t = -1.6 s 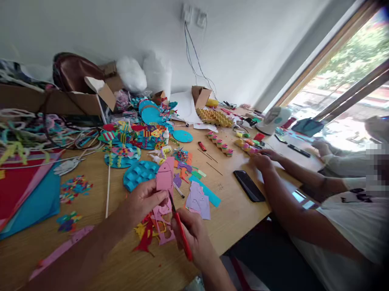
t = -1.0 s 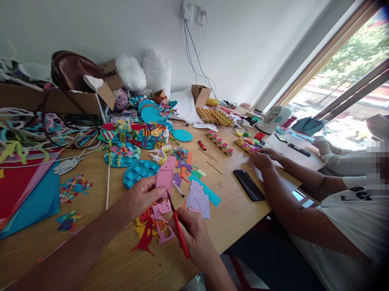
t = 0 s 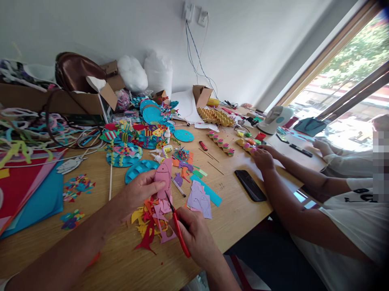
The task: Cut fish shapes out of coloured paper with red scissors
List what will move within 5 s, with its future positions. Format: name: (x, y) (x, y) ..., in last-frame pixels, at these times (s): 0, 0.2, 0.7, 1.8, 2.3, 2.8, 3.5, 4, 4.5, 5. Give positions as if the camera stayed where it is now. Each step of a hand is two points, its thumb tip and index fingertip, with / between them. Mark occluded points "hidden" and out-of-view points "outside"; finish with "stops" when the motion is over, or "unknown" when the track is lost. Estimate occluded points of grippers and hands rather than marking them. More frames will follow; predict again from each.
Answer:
red scissors: (177, 223) (180, 222) (182, 221) stops
pink paper fish: (163, 178) (161, 177) (162, 179) (166, 187) (166, 187) (166, 188) stops
left hand: (170, 182)/(168, 185) (171, 184)/(166, 189) (173, 183)/(169, 184) (179, 186)/(177, 187) (182, 186)/(177, 191) (183, 187)/(176, 191) (182, 188)/(176, 194) (183, 190)/(177, 195) (183, 190)/(178, 195) (181, 189)/(176, 189)
right hand: (170, 217)/(182, 231) (171, 215)/(180, 232) (176, 210)/(172, 228) (180, 208)/(173, 227) (180, 207)/(173, 226) (179, 208)/(175, 226) stops

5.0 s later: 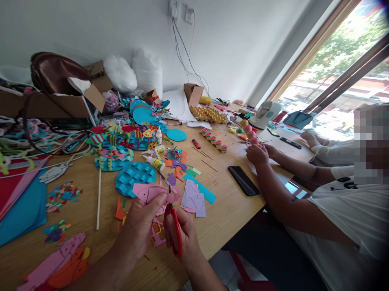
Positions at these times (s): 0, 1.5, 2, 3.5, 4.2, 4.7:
red scissors: (174, 222) (169, 175) (163, 171) (142, 202) (142, 202) (146, 204)
pink paper fish: (153, 193) (142, 174) (130, 172) (112, 170) (117, 170) (120, 174)
left hand: (170, 191)/(166, 190) (153, 186)/(151, 182) (145, 183)/(142, 188) (132, 168)/(127, 175) (137, 170)/(134, 174) (141, 170)/(138, 175)
right hand: (168, 213)/(167, 231) (151, 186)/(156, 181) (140, 182)/(150, 177) (133, 190)/(135, 212) (133, 192)/(138, 212) (137, 193)/(138, 214)

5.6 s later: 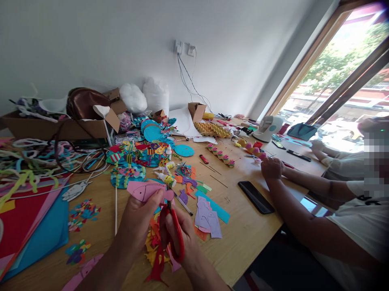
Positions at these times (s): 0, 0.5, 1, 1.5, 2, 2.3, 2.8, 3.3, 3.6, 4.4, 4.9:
red scissors: (172, 223) (176, 225) (177, 224) (178, 226) (178, 228) (177, 228) (177, 229) (177, 227) (177, 227) (179, 228) (180, 228)
pink paper fish: (148, 192) (150, 192) (152, 191) (153, 190) (154, 188) (155, 187) (157, 186) (158, 187) (158, 186) (159, 191) (159, 193)
left hand: (163, 189)/(159, 188) (165, 195)/(160, 194) (167, 195)/(163, 195) (166, 195)/(162, 200) (166, 194)/(164, 201) (166, 193)/(165, 199) (166, 193)/(166, 198) (167, 194)/(168, 201) (166, 193)/(168, 198) (172, 197)/(168, 204) (173, 198)/(167, 201)
right hand: (166, 212)/(164, 230) (168, 216)/(168, 234) (168, 215)/(172, 232) (169, 217)/(174, 238) (166, 220)/(175, 241) (167, 221)/(176, 242) (165, 221)/(174, 243) (167, 220)/(175, 240) (167, 219)/(174, 240) (170, 218)/(171, 238) (171, 216)/(171, 237)

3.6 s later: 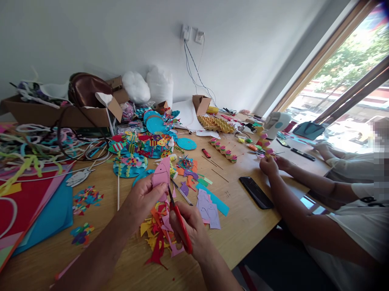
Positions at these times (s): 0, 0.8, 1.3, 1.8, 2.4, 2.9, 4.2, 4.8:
red scissors: (178, 216) (181, 217) (182, 217) (180, 216) (181, 220) (182, 223) stops
pink paper fish: (161, 176) (162, 180) (161, 183) (161, 183) (159, 184) stops
left hand: (169, 183)/(170, 188) (175, 187)/(170, 193) (175, 188)/(170, 191) (176, 186)/(171, 188) (173, 192)/(170, 194) (172, 195)/(169, 196) (170, 198)/(167, 200) (170, 196)/(164, 206)
right hand: (169, 208)/(175, 228) (172, 207)/(172, 226) (173, 205)/(173, 225) (174, 206)/(176, 226) (172, 210)/(176, 231) (171, 215)/(182, 232) (172, 221)/(187, 231) (173, 217)/(189, 229)

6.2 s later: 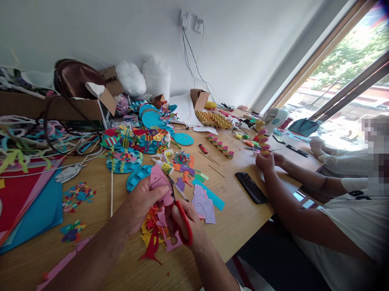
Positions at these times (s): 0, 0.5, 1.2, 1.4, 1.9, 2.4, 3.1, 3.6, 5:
red scissors: (179, 211) (180, 213) (180, 214) (180, 213) (187, 193) (178, 206) (186, 196) (176, 218) (177, 218)
pink paper fish: (160, 182) (160, 182) (162, 183) (162, 184) (164, 190) (158, 198) (163, 195) (154, 187) (158, 190)
left hand: (171, 188)/(166, 192) (172, 187)/(168, 189) (174, 188)/(167, 193) (176, 189)/(168, 193) (179, 195)/(174, 194) (167, 201)/(166, 198) (172, 199)/(172, 198) (165, 193)/(161, 197) (170, 194)/(166, 197)
right hand: (170, 204)/(169, 220) (171, 207)/(169, 222) (172, 204)/(171, 224) (172, 206)/(172, 224) (168, 205)/(175, 198) (159, 212)/(164, 209) (168, 205)/(175, 200) (166, 211)/(172, 228) (166, 212)/(176, 234)

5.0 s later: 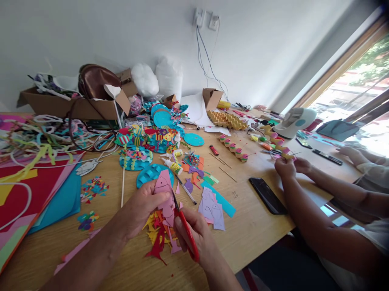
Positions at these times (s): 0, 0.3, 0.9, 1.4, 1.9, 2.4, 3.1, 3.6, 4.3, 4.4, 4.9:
pink paper fish: (165, 190) (164, 190) (164, 193) (165, 194) (166, 198) (166, 200) (166, 203) stops
left hand: (177, 195)/(173, 197) (178, 194)/(177, 196) (178, 192)/(176, 199) (179, 192)/(177, 199) (178, 194)/(176, 200) (176, 194)/(175, 198) (177, 197)/(177, 202) (176, 201)/(171, 206) (178, 200)/(171, 206) (177, 201)/(172, 206) (179, 196)/(175, 201)
right hand: (172, 213)/(181, 237) (172, 217)/(180, 236) (169, 218)/(178, 237) (170, 219)/(182, 236) (171, 218)/(182, 236) (172, 219)/(183, 237) (172, 222)/(184, 241) (174, 225)/(188, 244) stops

